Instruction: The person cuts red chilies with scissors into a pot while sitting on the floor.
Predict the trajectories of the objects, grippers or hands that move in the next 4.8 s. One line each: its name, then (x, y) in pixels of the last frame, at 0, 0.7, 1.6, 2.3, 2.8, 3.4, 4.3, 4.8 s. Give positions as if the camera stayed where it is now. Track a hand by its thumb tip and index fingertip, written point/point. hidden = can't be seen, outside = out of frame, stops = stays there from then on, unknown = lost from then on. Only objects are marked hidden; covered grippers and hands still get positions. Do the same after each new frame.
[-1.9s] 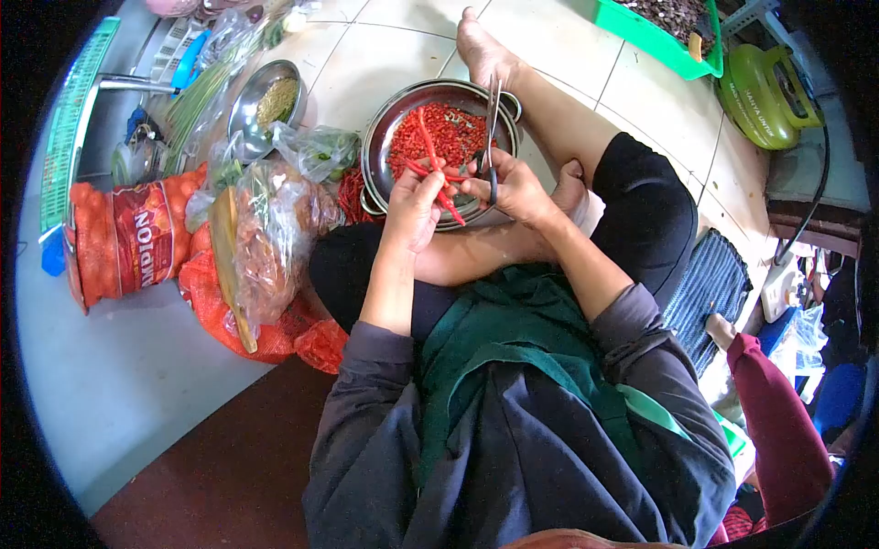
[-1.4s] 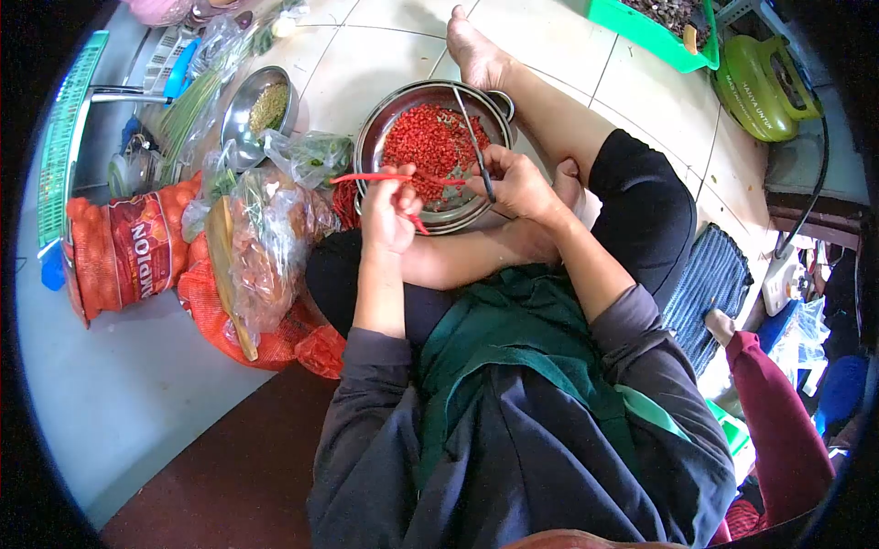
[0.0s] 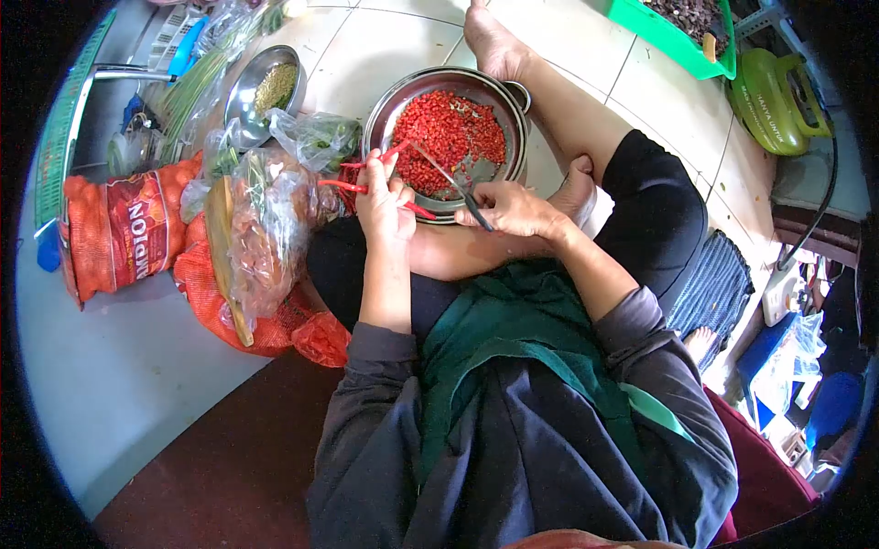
bunch of long red chilies: (378, 181) (400, 180) (404, 181) stops
left hand: (369, 159)/(377, 151) (392, 159)/(403, 157) (398, 161)/(406, 157) (400, 162)/(409, 157) (396, 162)/(406, 156) (394, 163)/(404, 157) (400, 160)/(406, 154) (405, 161)/(414, 156)

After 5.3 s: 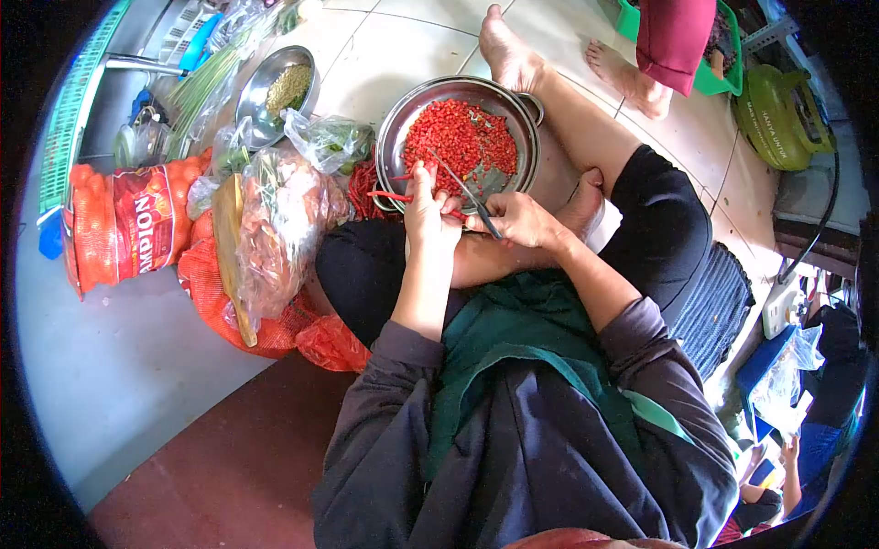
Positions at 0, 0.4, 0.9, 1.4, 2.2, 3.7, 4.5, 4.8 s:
left hand: (415, 167)/(419, 160) (422, 167)/(428, 161) (419, 167)/(425, 166) (419, 169)/(424, 165) (418, 168)/(424, 164) (431, 167)/(435, 172) (438, 168)/(438, 175) (425, 165)/(432, 168)

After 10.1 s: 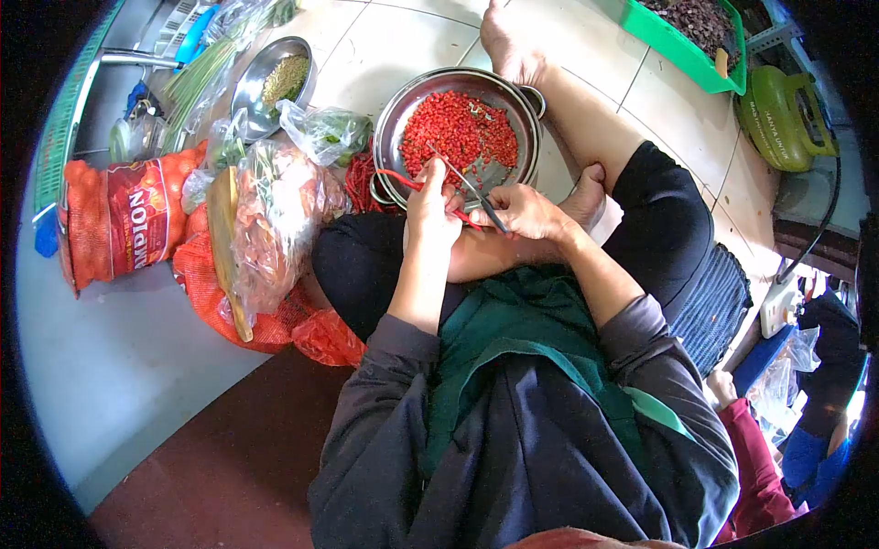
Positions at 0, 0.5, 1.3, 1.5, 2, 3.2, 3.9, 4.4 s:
black-handled scissors: (471, 188) (474, 185) (471, 187) (472, 183) (470, 185) (481, 172) (479, 169) (476, 183)
bunch of long red chilies: (422, 189) (418, 189) (420, 190) (420, 190) (419, 190) (411, 180) (349, 85) (352, 78)
left hand: (435, 158)/(433, 166) (424, 159)/(427, 161) (432, 160)/(433, 163) (432, 159)/(434, 158) (433, 161)/(434, 163) (414, 153)/(432, 163) (356, 73)/(358, 71) (356, 68)/(358, 68)
right hand: (471, 217)/(498, 222) (474, 215)/(504, 220) (470, 213)/(496, 219) (474, 212)/(502, 215) (470, 216)/(500, 218) (479, 200)/(504, 207) (478, 205)/(499, 200) (472, 214)/(494, 208)

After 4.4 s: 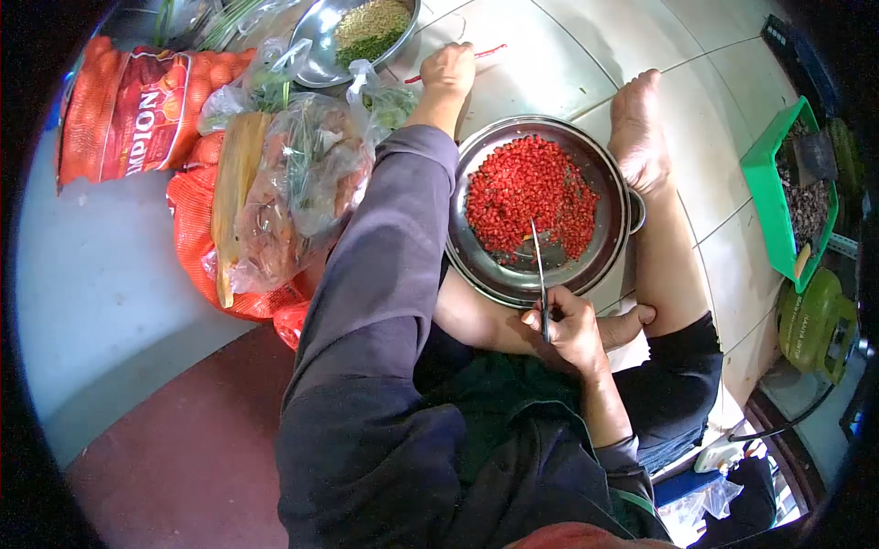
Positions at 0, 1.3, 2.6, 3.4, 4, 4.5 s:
bunch of long red chilies: (453, 63) (179, 303) (501, 264) stops
left hand: (464, 55)/(464, 54) (165, 272)/(191, 261) (509, 266)/(496, 260) stops

